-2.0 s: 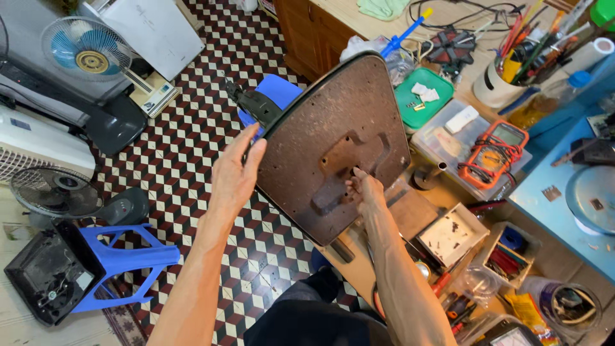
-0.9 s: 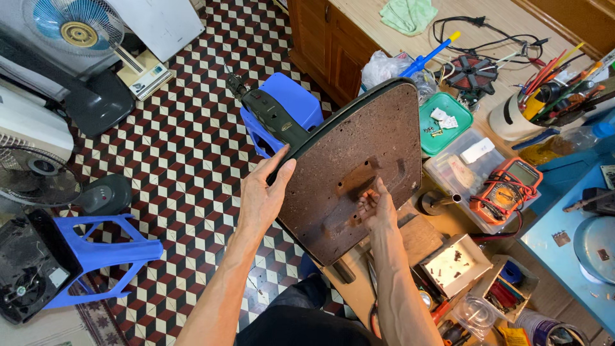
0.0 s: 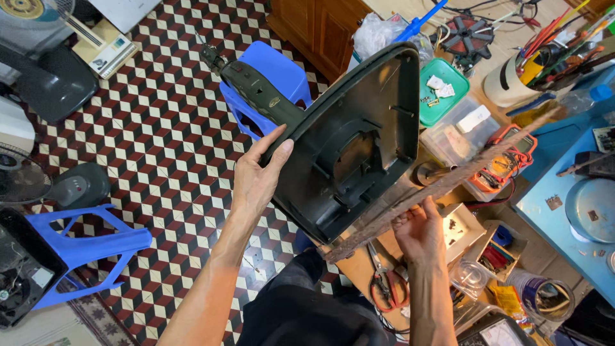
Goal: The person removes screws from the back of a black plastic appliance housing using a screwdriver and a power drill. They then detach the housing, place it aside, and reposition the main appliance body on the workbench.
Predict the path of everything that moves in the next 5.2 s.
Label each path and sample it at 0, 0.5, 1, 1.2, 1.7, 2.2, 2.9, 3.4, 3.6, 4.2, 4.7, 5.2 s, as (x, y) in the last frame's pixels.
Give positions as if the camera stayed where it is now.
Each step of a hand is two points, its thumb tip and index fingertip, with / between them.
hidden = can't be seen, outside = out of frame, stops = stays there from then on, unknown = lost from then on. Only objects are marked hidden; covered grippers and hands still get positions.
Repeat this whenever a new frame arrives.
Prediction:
rusty brown metal base plate: (440, 187) (496, 288) outside outside outside outside outside outside outside outside outside outside
black plastic fan base housing: (348, 149) (346, 132) stops
left hand: (290, 145)/(285, 128) (268, 155)/(247, 127) (313, 295)/(307, 259) outside outside outside outside outside outside outside outside outside
right hand: (429, 195)/(410, 198) (499, 265)/(482, 252) outside outside outside outside outside outside outside outside outside outside

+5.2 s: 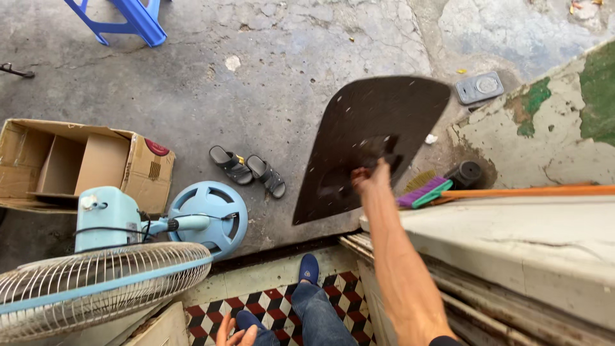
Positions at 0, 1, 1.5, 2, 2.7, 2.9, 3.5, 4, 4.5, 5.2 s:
rusty brown metal base plate: (370, 142) (356, 110) (356, 110) (356, 110) hidden hidden hidden hidden hidden hidden
left hand: (254, 321)/(223, 311) (276, 309)/(279, 287) outside/(301, 321) outside outside outside outside outside outside unknown
right hand: (383, 157)/(366, 167) (321, 268)/(330, 256) outside outside outside outside outside outside outside outside

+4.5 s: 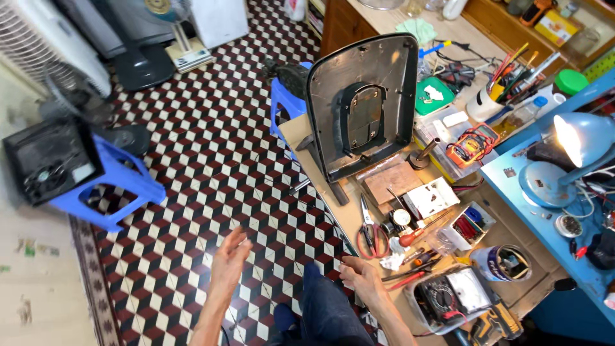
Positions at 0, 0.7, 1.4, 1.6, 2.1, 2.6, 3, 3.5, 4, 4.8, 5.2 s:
black plastic fan base housing: (362, 106) (362, 106) (361, 101) (362, 101) (352, 118) (357, 119) (354, 122) (352, 120) (353, 120) (359, 126) (363, 127)
dark fan column body with buttons: (296, 79) (296, 79) (296, 79) (296, 79) (305, 77) (309, 82) (309, 85) (308, 83) (308, 82) (315, 93) (314, 103)
left hand: (248, 242)/(239, 227) (311, 43)/(309, 50) (351, 38)/(347, 48) (355, 37)/(351, 48) (363, 43)/(361, 48) (371, 42)/(368, 49) (367, 34)/(360, 53) (366, 34)/(359, 55) (366, 39)/(359, 55) (371, 38)/(368, 51) (314, 63)/(313, 82)
right hand: (344, 266)/(345, 259) (352, 153)/(349, 157) (360, 172)/(358, 179) (350, 174)/(359, 181) (332, 172)/(349, 175) (333, 167)/(349, 169) (332, 175)/(348, 183) (333, 178)/(348, 186) (335, 177)/(348, 185) (335, 171)/(343, 173) (390, 121)/(388, 126)

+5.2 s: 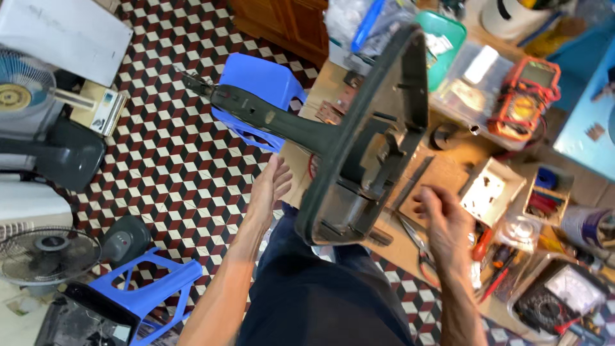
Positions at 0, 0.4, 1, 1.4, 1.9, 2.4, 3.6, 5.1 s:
black plastic fan base housing: (365, 144) (397, 152) (359, 128) (369, 125) (403, 148) (423, 160) (481, 281) outside
dark fan column body with buttons: (283, 125) (284, 125) (264, 100) (268, 100) (276, 98) (286, 110) (294, 121) (417, 297)
left hand: (272, 158)/(282, 159) (253, 132)/(266, 144) (295, 111)/(281, 132) (294, 110)/(285, 124) (286, 97)/(287, 113) (297, 109)/(295, 124) (303, 120)/(307, 140) outside
right hand: (426, 198)/(422, 193) (349, 138)/(381, 117) (323, 132)/(375, 89) (357, 134)/(427, 104) (404, 161)/(459, 166) (418, 179)/(467, 181) (470, 323)/(496, 326) outside

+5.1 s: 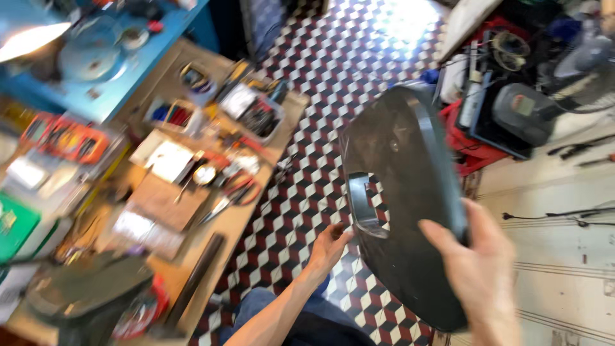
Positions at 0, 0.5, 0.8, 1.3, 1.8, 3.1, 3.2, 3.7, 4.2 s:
black plastic fan base housing: (404, 202) (421, 73) (436, 20) outside outside outside outside outside outside
left hand: (347, 234)/(341, 225) (375, 116)/(369, 120) (394, 45)/(389, 50) outside outside outside outside outside outside
right hand: (426, 228)/(446, 203) (435, 95)/(446, 79) (435, 30)/(441, 8) outside outside outside outside outside outside

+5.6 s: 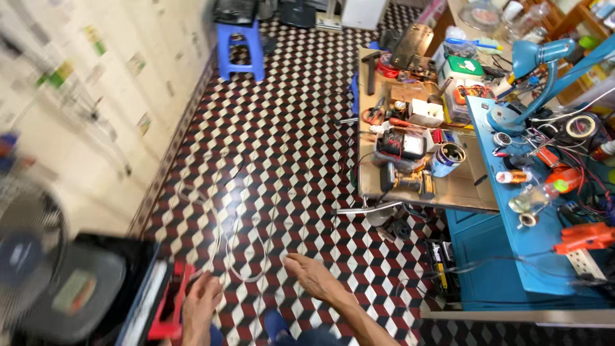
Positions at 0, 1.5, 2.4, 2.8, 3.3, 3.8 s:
left hand: (216, 282)/(212, 274) (322, 33)/(322, 40) (402, 15)/(402, 18) (416, 17)/(415, 17) stops
right hand: (288, 262)/(290, 258) (353, 53)/(356, 65) (399, 46)/(398, 57) (400, 68)/(396, 73) (405, 58)/(400, 63) (407, 51)/(403, 59)

